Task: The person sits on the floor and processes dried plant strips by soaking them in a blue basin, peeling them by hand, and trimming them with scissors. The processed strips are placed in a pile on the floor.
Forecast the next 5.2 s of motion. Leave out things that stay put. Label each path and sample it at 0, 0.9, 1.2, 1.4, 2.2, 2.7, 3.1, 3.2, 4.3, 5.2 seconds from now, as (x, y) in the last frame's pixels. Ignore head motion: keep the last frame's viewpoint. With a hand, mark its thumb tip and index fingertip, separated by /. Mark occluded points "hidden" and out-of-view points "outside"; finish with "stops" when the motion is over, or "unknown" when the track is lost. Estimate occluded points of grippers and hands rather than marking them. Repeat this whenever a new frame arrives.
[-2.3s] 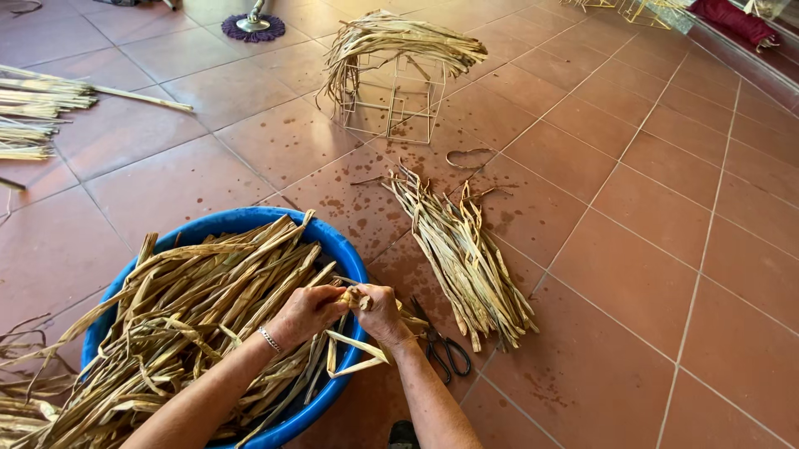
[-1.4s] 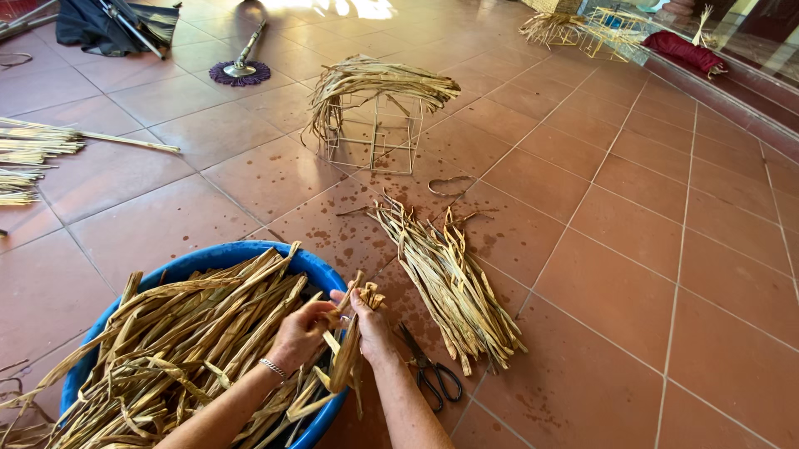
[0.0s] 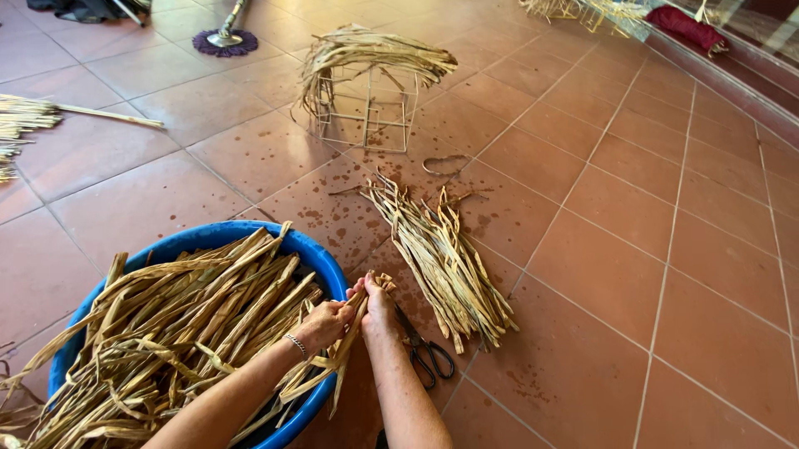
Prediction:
bunch of dried plant strips: (346, 331) (355, 314) (359, 303) (367, 319) (412, 320) (349, 292) (314, 356) (303, 383) (358, 185) (279, 348)
left hand: (351, 307)/(348, 325) (343, 330)/(340, 334) (340, 335)/(338, 335) (338, 347)/(332, 353) (284, 384)/(276, 390) (279, 425)/(286, 358) (232, 396)/(239, 371) (225, 400)/(228, 375) (270, 318)/(263, 300) (269, 389)/(255, 344)
right hand: (369, 271)/(363, 280) (403, 265)/(395, 274) (410, 255)/(404, 260) (437, 263)/(429, 268) (506, 267)/(497, 271) (359, 247)/(347, 253) (285, 383)/(269, 376) (293, 391)/(280, 389) (342, 118)/(335, 139) (279, 320)/(276, 309)

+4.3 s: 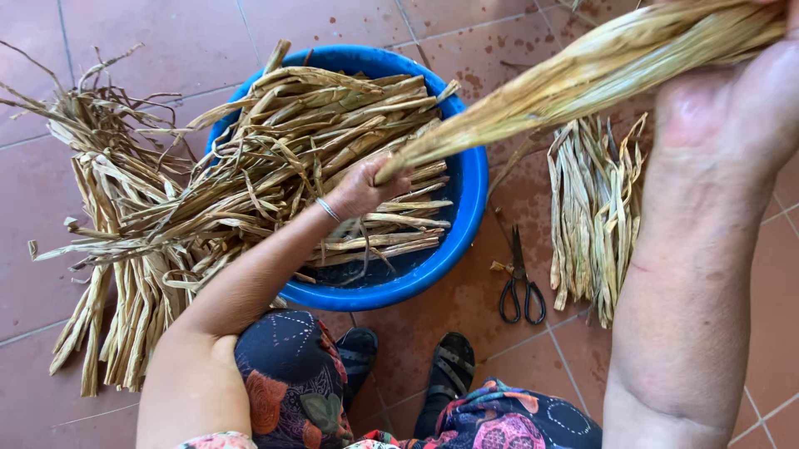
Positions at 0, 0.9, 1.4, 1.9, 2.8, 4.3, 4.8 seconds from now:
bunch of dried plant strips: (581, 81) (395, 212) (387, 253) (455, 168) (412, 215) (618, 217) (662, 203)
left hand: (418, 190)/(416, 167) (379, 245)/(382, 200) (365, 251)/(377, 235) (369, 217)/(365, 208) (331, 202)/(329, 187) (433, 238)/(438, 228) (419, 228)/(424, 220)
right hand: outside/(725, 3) (417, 193)/(420, 181) (406, 229)/(402, 226) (518, 103)/(524, 101) (515, 228)/(509, 229) (575, 273)/(623, 256) (649, 261)/(683, 243)

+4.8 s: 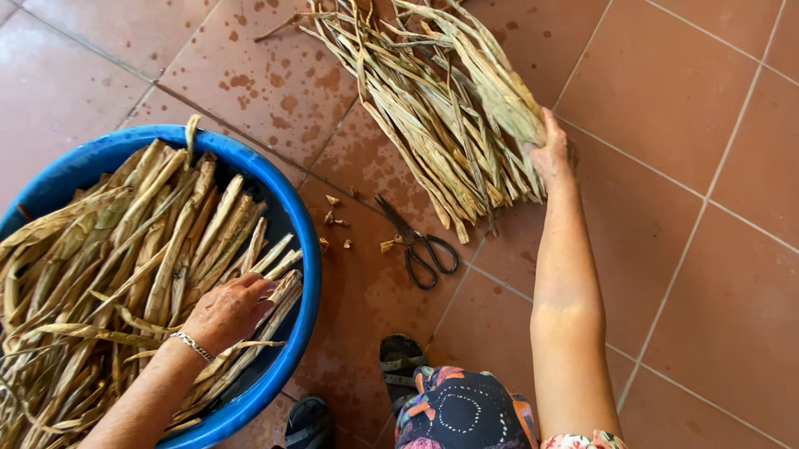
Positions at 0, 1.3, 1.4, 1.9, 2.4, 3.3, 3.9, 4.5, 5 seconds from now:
bunch of dried plant strips: (497, 85) (495, 134) stops
bunch of dried plant strips: hidden hidden (272, 239) (246, 251) (277, 235) (332, 234) (310, 318) (303, 328) (301, 264)
left hand: (270, 304)/(273, 289) (281, 256)/(286, 249) (274, 250)/(279, 250) (250, 253)/(264, 234) (270, 252)/(277, 258) (227, 329)/(234, 332) (306, 283)/(294, 274) (268, 249)/(283, 265) (278, 288)/(292, 302)
right hand: (524, 147)/(543, 108) (294, 282)/(302, 274) (281, 259)/(289, 254) (248, 231)/(241, 240) (286, 192)/(280, 201) (445, 126)/(444, 127) (321, 190)/(317, 205) (262, 241)/(252, 243) (340, 173)/(334, 184)

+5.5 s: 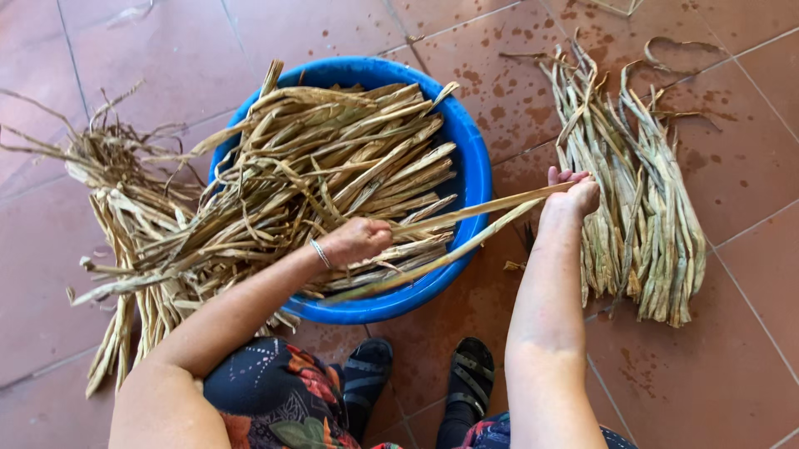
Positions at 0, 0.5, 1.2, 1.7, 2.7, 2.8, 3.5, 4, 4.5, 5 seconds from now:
bunch of dried plant strips: (464, 227) (449, 248) (436, 252) (435, 250) (467, 230) (452, 234) (432, 265) (436, 259) (476, 236) (484, 236)
left hand: (385, 236)/(385, 250) (367, 240)/(363, 241) (430, 197)/(433, 202) (453, 200)/(459, 200) (358, 252)/(353, 259) (345, 259)/(337, 262) (413, 207)/(411, 208) (459, 222)/(460, 210) (435, 250)/(430, 250) (350, 258)/(343, 261)
right hand: (593, 180)/(588, 179) (548, 167)/(530, 174) (462, 188)/(454, 180) (466, 183)/(449, 185) (602, 203)/(593, 202) (595, 192)/(582, 195) (455, 200)/(447, 200) (479, 194)/(469, 201) (560, 202)/(549, 202) (644, 214)/(632, 210)

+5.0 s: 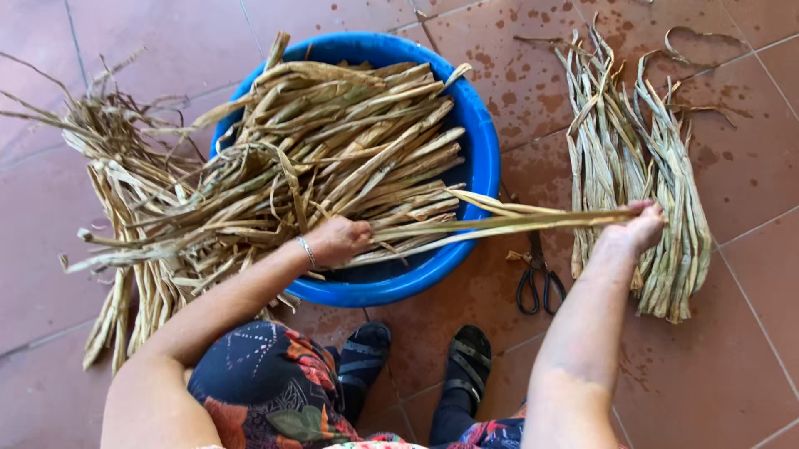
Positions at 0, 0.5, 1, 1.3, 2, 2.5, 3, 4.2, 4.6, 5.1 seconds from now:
bunch of dried plant strips: (506, 222) (492, 239) (410, 232) (395, 244) (418, 237) (427, 229) (455, 208) (535, 236) (440, 235) (431, 249)
left hand: (367, 236)/(360, 238) (415, 201)/(430, 180) (370, 253)/(370, 247) (340, 248)/(344, 246) (442, 182)/(439, 180) (453, 190)/(447, 200) (416, 221)/(410, 223) (401, 208)/(401, 210) (425, 181)/(424, 182) (468, 182)/(468, 183)
right hand: (673, 210)/(660, 206) (616, 156)/(600, 172) (443, 185)/(446, 181) (429, 202)/(430, 202) (449, 167)/(451, 164) (494, 164)/(479, 166) (546, 159)/(540, 160) (718, 168)/(690, 175) (519, 171)/(514, 179) (484, 169)/(469, 169)

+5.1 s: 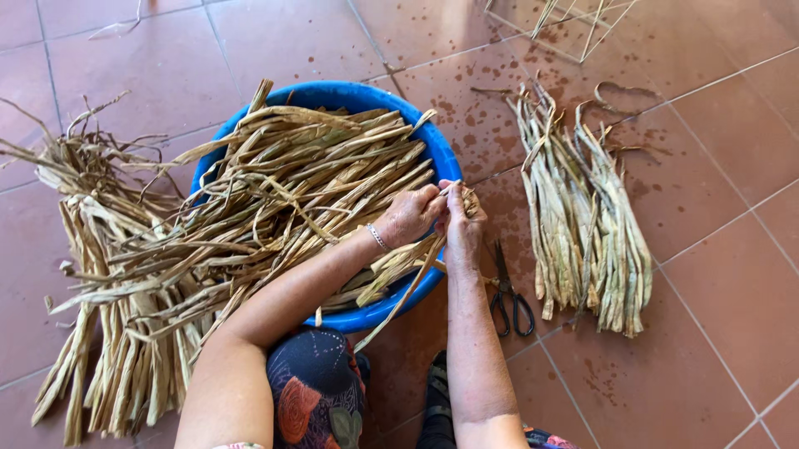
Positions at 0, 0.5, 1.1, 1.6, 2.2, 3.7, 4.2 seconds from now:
bunch of dried plant strips: (415, 262) (411, 266) (467, 233) (504, 219) (540, 228) (421, 214) (413, 228)
left hand: (443, 201)/(443, 203) (427, 233)/(420, 238) (394, 255)/(390, 258) (324, 280)/(320, 281) (387, 229)/(387, 230) (438, 138)/(446, 126) (434, 178)/(431, 188)
right hand: (457, 189)/(444, 189) (465, 199)/(459, 205) (571, 185)/(572, 190) (669, 173)/(652, 176) (673, 164)/(664, 191) (444, 119)/(441, 118) (462, 136)/(455, 142)

